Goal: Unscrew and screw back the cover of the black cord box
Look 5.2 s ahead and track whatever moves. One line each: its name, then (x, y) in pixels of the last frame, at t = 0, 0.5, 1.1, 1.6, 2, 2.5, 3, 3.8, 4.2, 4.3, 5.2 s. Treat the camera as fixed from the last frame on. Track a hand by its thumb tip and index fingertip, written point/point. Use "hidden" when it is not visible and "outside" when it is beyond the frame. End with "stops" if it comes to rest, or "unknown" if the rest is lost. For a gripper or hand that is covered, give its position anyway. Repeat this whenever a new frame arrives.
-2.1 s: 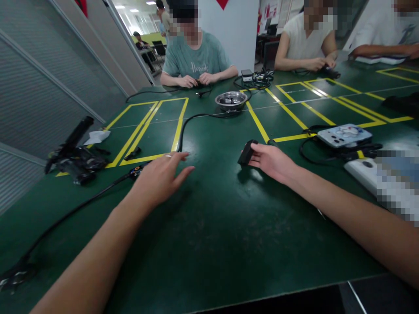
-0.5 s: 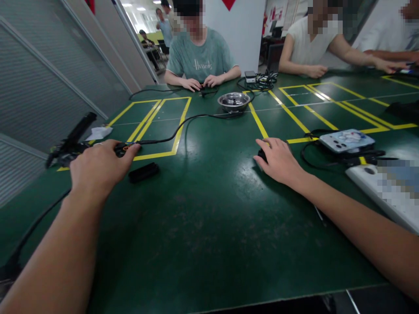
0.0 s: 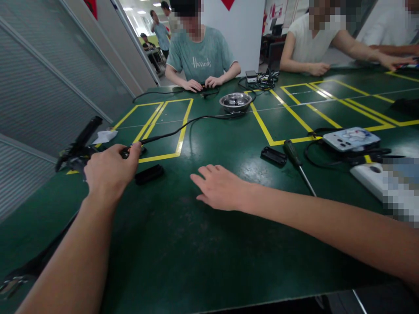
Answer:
black cord box base shell: (149, 174) (158, 173) (243, 179) (239, 194) (240, 193) (234, 194) stops
black power cord with circuit board: (130, 151) (136, 153) (187, 162) (204, 171) (231, 188) stops
left hand: (141, 148)/(127, 153) (154, 149)/(140, 153) (196, 167)/(186, 154) (213, 178)/(205, 164) (234, 201)/(234, 181) (229, 202)/(232, 183) (227, 201)/(233, 185) (224, 201)/(232, 185) (212, 192)/(213, 193) stops
right hand: (197, 194)/(193, 177) (163, 178)/(156, 176) (253, 186)/(239, 180) (246, 204)/(238, 187) (251, 188)/(244, 181) (252, 188)/(247, 184) (253, 188)/(250, 186) (253, 192)/(249, 191) (253, 192)/(249, 191) (253, 192)/(249, 191) (269, 164)/(268, 156)

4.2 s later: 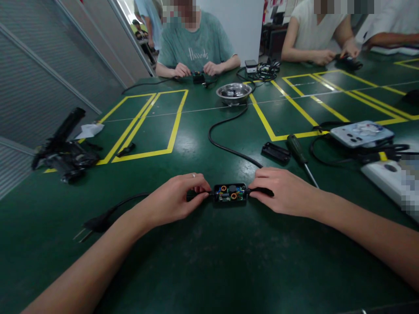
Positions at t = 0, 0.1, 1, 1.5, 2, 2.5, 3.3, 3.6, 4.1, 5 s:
black cord box cover: (276, 153) (276, 153) (272, 152) (269, 156) (271, 155) (264, 153) (255, 174) (252, 177) (250, 177) (225, 191)
right hand: (253, 194)/(249, 192) (253, 194)/(249, 192) (271, 162)/(270, 152) (274, 162)/(271, 155) (274, 159)/(272, 150) (268, 163)/(263, 145) (257, 184)/(248, 156) (256, 192)/(242, 158) (254, 192)/(244, 153) (242, 202)/(231, 190)

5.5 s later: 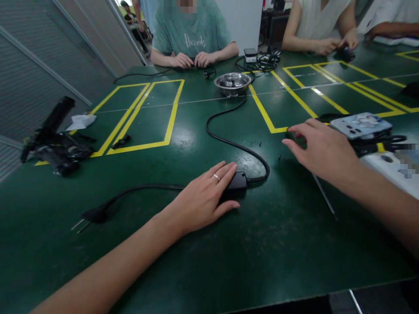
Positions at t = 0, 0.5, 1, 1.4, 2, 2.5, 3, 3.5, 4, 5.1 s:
long screwdriver with dark green handle: (303, 157) (304, 151) (338, 120) (344, 125) (326, 129) (336, 129) (331, 133) (328, 133) (329, 133) (323, 136)
small black screw: (260, 144) (260, 144) (260, 144) (260, 144) (261, 144) (247, 162) (242, 170) (242, 171) hidden hidden
left hand: (236, 201)/(239, 165) (234, 196)/(244, 174) (228, 195)/(245, 185) (229, 196)/(245, 185) (229, 195)/(245, 185) (228, 192)/(244, 182) stops
right hand: (285, 141)/(288, 131) (294, 147)/(299, 145) (336, 106)/(336, 110) (335, 118)/(362, 105) (320, 125)/(334, 115) (336, 121)/(350, 112) (332, 124)/(340, 118) (329, 124)/(339, 118) (329, 124)/(338, 118) (328, 121)/(328, 124)

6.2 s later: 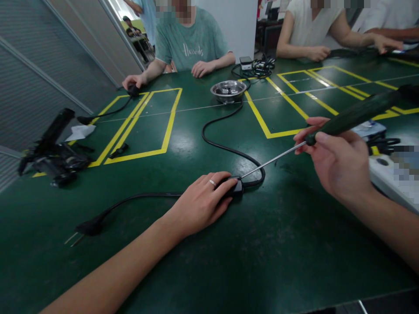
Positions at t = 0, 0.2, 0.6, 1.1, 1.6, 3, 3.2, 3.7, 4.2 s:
long screwdriver with dark green handle: (312, 140) (310, 138) (312, 142) (310, 140) (309, 138) (318, 135) (301, 144) (292, 150) (292, 150)
left hand: (228, 198)/(237, 181) (228, 199)/(236, 181) (228, 199)/(237, 181) (229, 198)/(237, 181) (229, 198)/(238, 181) (221, 198)/(223, 177) stops
right hand: (317, 135)/(317, 123) (312, 132)/(313, 128) (315, 131)/(315, 130) (310, 131)/(309, 136) (314, 133)/(319, 127) (329, 127)/(320, 122) (310, 136)/(300, 135) (300, 142)/(290, 144) (300, 143)/(290, 144)

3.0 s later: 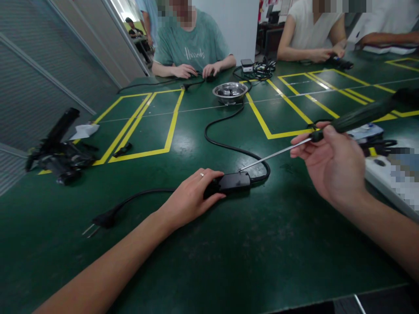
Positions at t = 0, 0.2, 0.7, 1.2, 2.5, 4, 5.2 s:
long screwdriver with dark green handle: (317, 136) (301, 144) (292, 149) (292, 150) (298, 146) (293, 157) (292, 152)
right hand: (327, 128)/(319, 124) (310, 137)/(300, 136) (300, 143)/(290, 144) (300, 143)/(290, 144) (307, 139)/(297, 139) (296, 149)/(291, 153) (299, 149)/(293, 144)

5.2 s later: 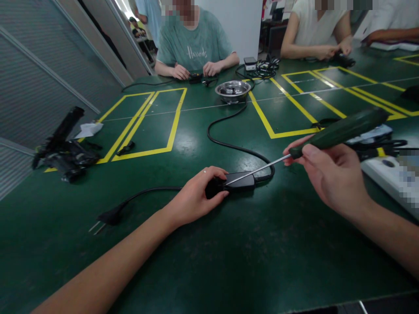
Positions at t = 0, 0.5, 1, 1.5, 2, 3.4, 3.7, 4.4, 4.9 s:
black cord box cover: (239, 181) (239, 181) (239, 180) (239, 180) (239, 180) (149, 148) (145, 146) (223, 186) (231, 185)
black cord box base shell: (239, 188) (239, 188) (239, 188) (239, 188) (240, 188) (152, 154) stops
black power cord with circuit board: (239, 184) (239, 184) (239, 184) (239, 183) (239, 184) (150, 151) stops
long screwdriver with dark green handle: (297, 152) (297, 153) (296, 153) (296, 155) (310, 144) (301, 171) (300, 168) (316, 167) (316, 167)
left hand: (225, 193)/(226, 181) (225, 193)/(226, 181) (225, 193)/(227, 181) (225, 193)/(226, 181) (226, 193)/(226, 180) (153, 155)/(152, 143) (149, 151)/(145, 138) (216, 199)/(222, 181) (148, 156)/(143, 146)
right hand: (305, 149)/(298, 144) (301, 152)/(297, 135) (303, 149)/(298, 139) (300, 146)/(297, 151) (308, 129)/(298, 137) (286, 157)/(288, 149) (294, 141)/(302, 135) (228, 198)/(224, 176) (239, 182)/(235, 164)

